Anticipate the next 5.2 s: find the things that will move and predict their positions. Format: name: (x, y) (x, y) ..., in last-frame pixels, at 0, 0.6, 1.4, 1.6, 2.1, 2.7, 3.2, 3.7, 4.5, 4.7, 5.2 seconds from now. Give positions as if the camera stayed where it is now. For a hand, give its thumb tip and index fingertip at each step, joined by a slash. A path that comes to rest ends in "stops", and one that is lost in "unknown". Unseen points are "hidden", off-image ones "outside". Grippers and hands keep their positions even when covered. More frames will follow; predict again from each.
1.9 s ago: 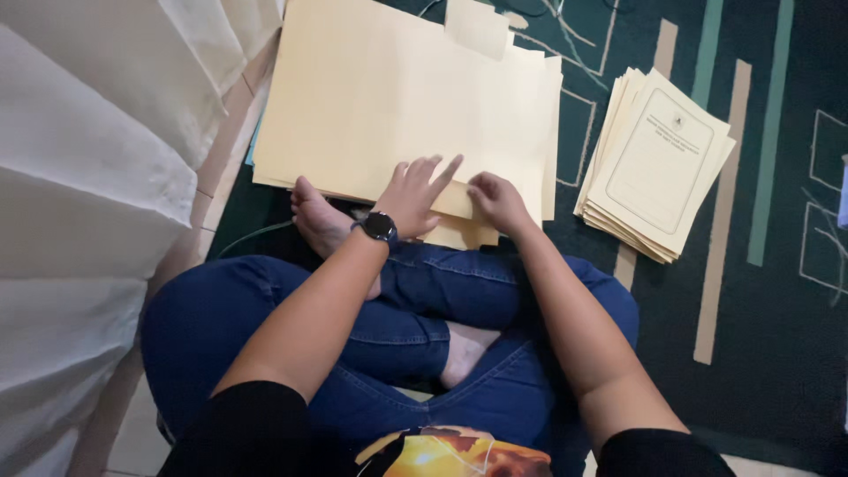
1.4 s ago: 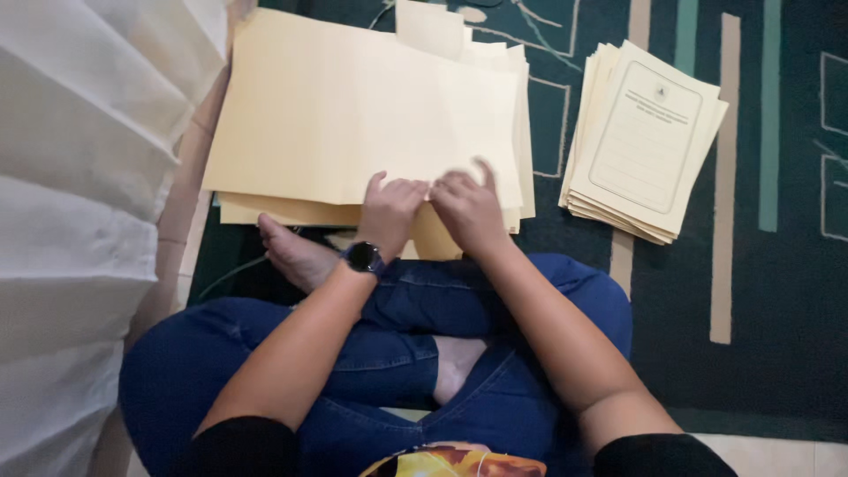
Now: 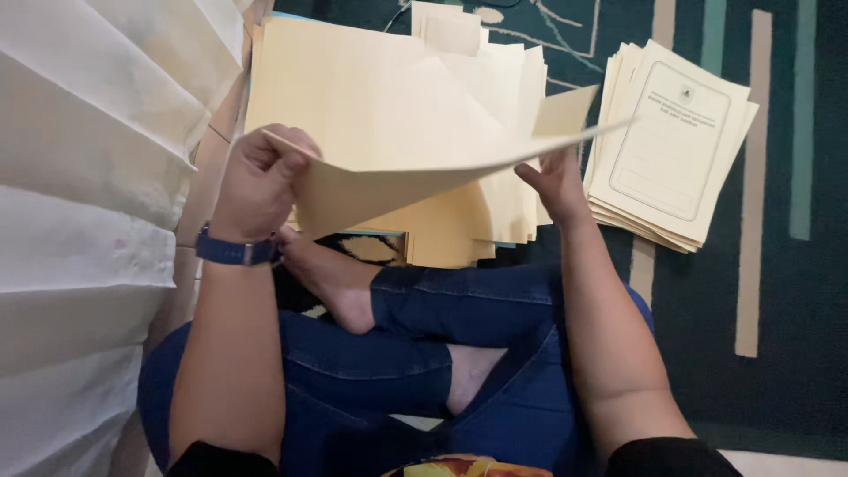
cream paper folder with printed cover: (431, 166) (418, 171) (407, 174) (434, 167) (684, 124) (680, 144) stops
cream paper folder with printed cover: (358, 93) (358, 93) (358, 93) (358, 93) (358, 93) (358, 93) (374, 148) (371, 147) (359, 139) (351, 143) (404, 177)
left hand: (303, 147)/(308, 153) (378, 155)/(360, 112) (392, 245)/(410, 198) (380, 190)/(397, 180) (618, 139)/(613, 128) (428, 233)/(424, 212) (420, 255)/(428, 221) (430, 262)/(426, 215) (412, 196)/(422, 189) (414, 199)/(428, 198) (458, 246)/(468, 249)
right hand: (508, 170)/(556, 110) (497, 170)/(515, 141) (488, 187)/(523, 171) (580, 157)/(567, 143) (711, 196)/(721, 191) (586, 185)/(611, 145) (454, 268)/(449, 224) (460, 238)/(465, 233) (542, 189)/(609, 146) (495, 201)/(515, 141) (581, 182)/(558, 159)

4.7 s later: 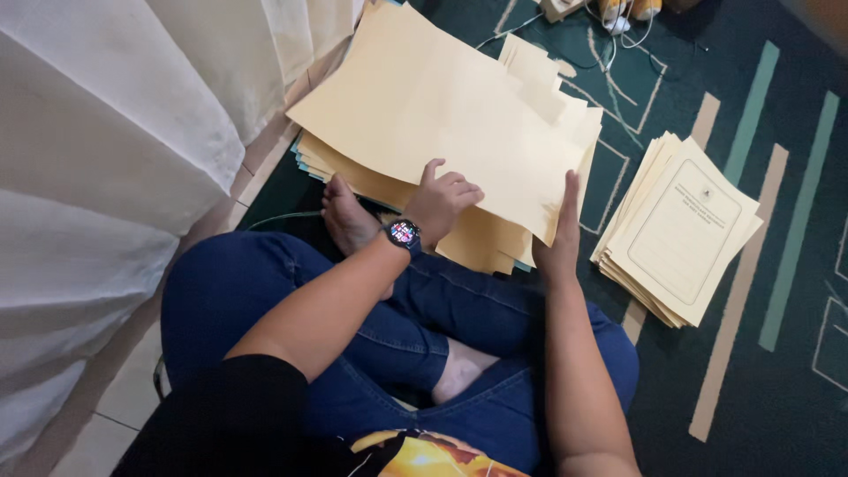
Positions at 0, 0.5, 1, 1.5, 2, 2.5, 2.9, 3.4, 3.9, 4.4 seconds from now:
cream paper folder with printed cover: (437, 126) (463, 171) (493, 169) (465, 178) (458, 180) (477, 181) (687, 165) (681, 222) (696, 230) (696, 230)
cream paper folder with printed cover: hidden (470, 83) (470, 83) (470, 83) (470, 83) (470, 83) (470, 83) (470, 83) (462, 136) (448, 143)
left hand: (465, 195)/(476, 199) (511, 239)/(520, 244) (412, 114)/(404, 126) (429, 125)/(417, 75) (443, 149)/(434, 116) (414, 217)/(440, 203) (644, 180)/(643, 173) (611, 246)/(632, 221) (448, 259)/(456, 209) (462, 222)/(479, 208)
right hand: (538, 218)/(578, 171) (605, 231)/(593, 205) (574, 208)/(582, 191) (540, 197)/(558, 174) (524, 158)/(550, 147) (563, 218)/(564, 206) (722, 244)/(724, 224) (670, 292)/(715, 307) (481, 254)/(471, 222) (490, 233)/(489, 238)

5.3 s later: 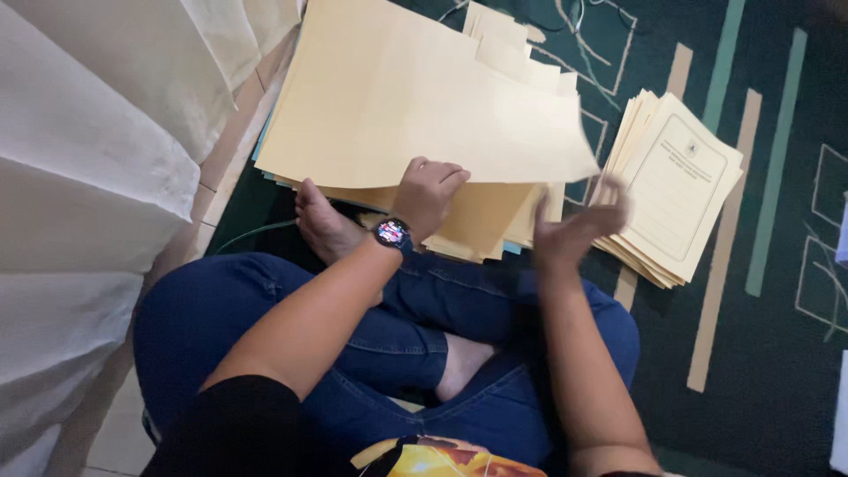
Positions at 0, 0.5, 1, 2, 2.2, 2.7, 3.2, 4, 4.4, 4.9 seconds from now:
cream paper folder with printed cover: (424, 113) (420, 126) (461, 167) (429, 172) (427, 165) (600, 124) (690, 185) stops
cream paper folder with printed cover: hidden hidden (426, 91) (426, 91) (426, 91) (426, 91) (426, 91) (426, 91) (415, 121) (410, 129)
left hand: (454, 183)/(464, 177) (507, 212)/(515, 214) (401, 91)/(398, 92) (405, 145)/(398, 106) (436, 233)/(434, 181) (496, 153)/(511, 147) (625, 205)/(616, 173) (428, 231)/(429, 191) (419, 238)/(431, 189) (417, 200)/(424, 196)
right hand: (544, 196)/(600, 179) (513, 208)/(495, 194) (578, 185)/(589, 151) (483, 133)/(502, 112) (487, 190)/(520, 170) (698, 175)/(692, 152) (686, 261)/(708, 255) (553, 190)/(561, 158) (451, 262)/(455, 215) (459, 255)/(463, 227)

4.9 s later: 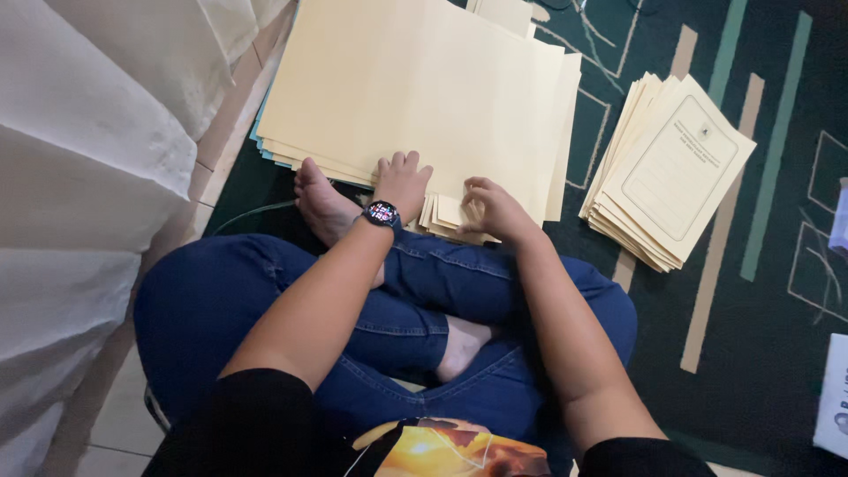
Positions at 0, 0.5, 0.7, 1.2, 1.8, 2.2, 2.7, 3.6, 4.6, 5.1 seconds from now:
cream paper folder with printed cover: (413, 106) (425, 88) (428, 78) (435, 66) (458, 112) (479, 114) (439, 147) (469, 139) (668, 159) (681, 166)
cream paper folder with printed cover: hidden hidden hidden hidden (427, 32) (427, 32) (427, 32) (427, 32) (427, 32) (422, 98)
left hand: (419, 180)/(426, 176) (468, 186)/(491, 170) (453, 156)/(460, 155) (454, 137)/(467, 139) (500, 163)/(501, 165) (385, 68)/(386, 75) (442, 113)/(435, 80) (408, 143)/(428, 135) (511, 172)/(519, 163) (426, 238)/(443, 189)
right hand: (461, 235)/(466, 207) (492, 173)/(494, 152) (471, 207)/(478, 166) (530, 158)/(592, 109) (601, 152)/(670, 119) (559, 143)/(581, 116) (450, 138)/(450, 115) (587, 156)/(576, 152) (688, 198)/(725, 196) (452, 246)/(453, 206)

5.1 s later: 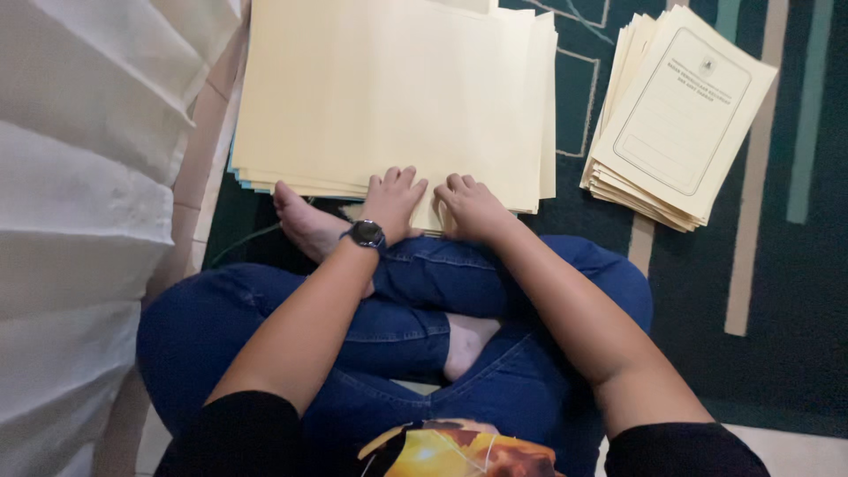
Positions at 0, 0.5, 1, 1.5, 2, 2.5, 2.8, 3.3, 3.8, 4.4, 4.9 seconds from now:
cream paper folder with printed cover: (391, 95) (375, 92) (374, 66) (376, 65) (459, 112) (413, 138) (419, 141) (408, 140) (566, 49) (649, 117) (685, 101)
cream paper folder with printed cover: hidden hidden hidden hidden (410, 36) (410, 36) (410, 36) (410, 36) (410, 36) (410, 36) (418, 83)
left hand: (418, 235)/(426, 183) (435, 212)/(447, 151) (427, 151)/(437, 138) (433, 148)/(441, 137) (414, 122)/(417, 123) (340, 94)/(293, 66) (394, 109)/(399, 80) (377, 218)/(402, 175) (496, 101)/(507, 98) (581, 144)/(584, 110) (425, 234)/(427, 173)
right hand: (445, 238)/(441, 198) (456, 167)/(453, 161) (481, 137)/(497, 118) (502, 148)/(478, 132) (588, 108)/(622, 63) (509, 129)/(528, 106) (407, 119)/(401, 92) (479, 186)/(504, 160) (604, 142)/(609, 97) (694, 196)/(705, 180) (450, 222)/(448, 181)

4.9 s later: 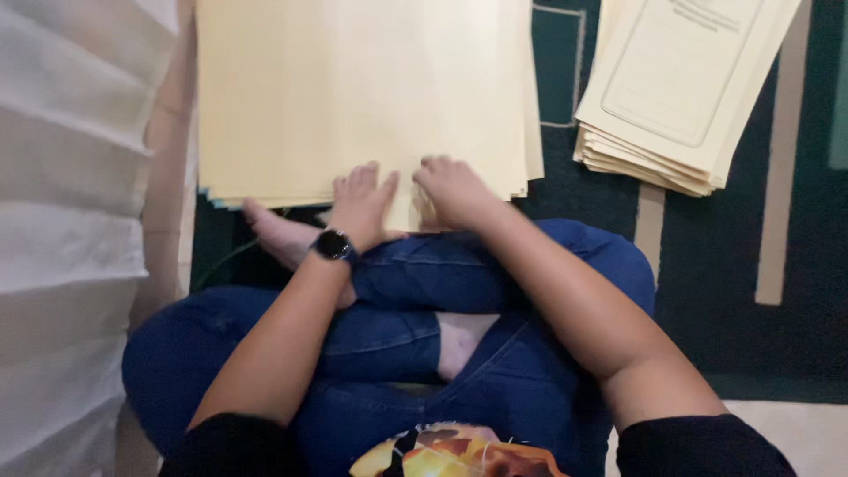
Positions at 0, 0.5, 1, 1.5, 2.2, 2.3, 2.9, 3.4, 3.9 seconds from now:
cream paper folder with printed cover: (360, 86) (321, 113) (328, 86) (327, 78) (352, 129) (366, 136) (371, 99) (388, 133) (384, 137)
left hand: (403, 238)/(397, 175) (396, 240)/(398, 179) (364, 145)/(365, 147) (360, 150)/(376, 147) (387, 195)/(397, 192) (352, 193)/(365, 194) (247, 98)/(241, 102) (393, 136)/(374, 97) (349, 116)/(324, 82)
right hand: (426, 223)/(418, 181) (423, 230)/(413, 200) (412, 172)/(397, 149) (465, 138)/(509, 58) (562, 103)/(539, 82) (573, 95)/(566, 63) (517, 120)/(499, 79) (454, 124)/(467, 85) (442, 93)/(469, 59)

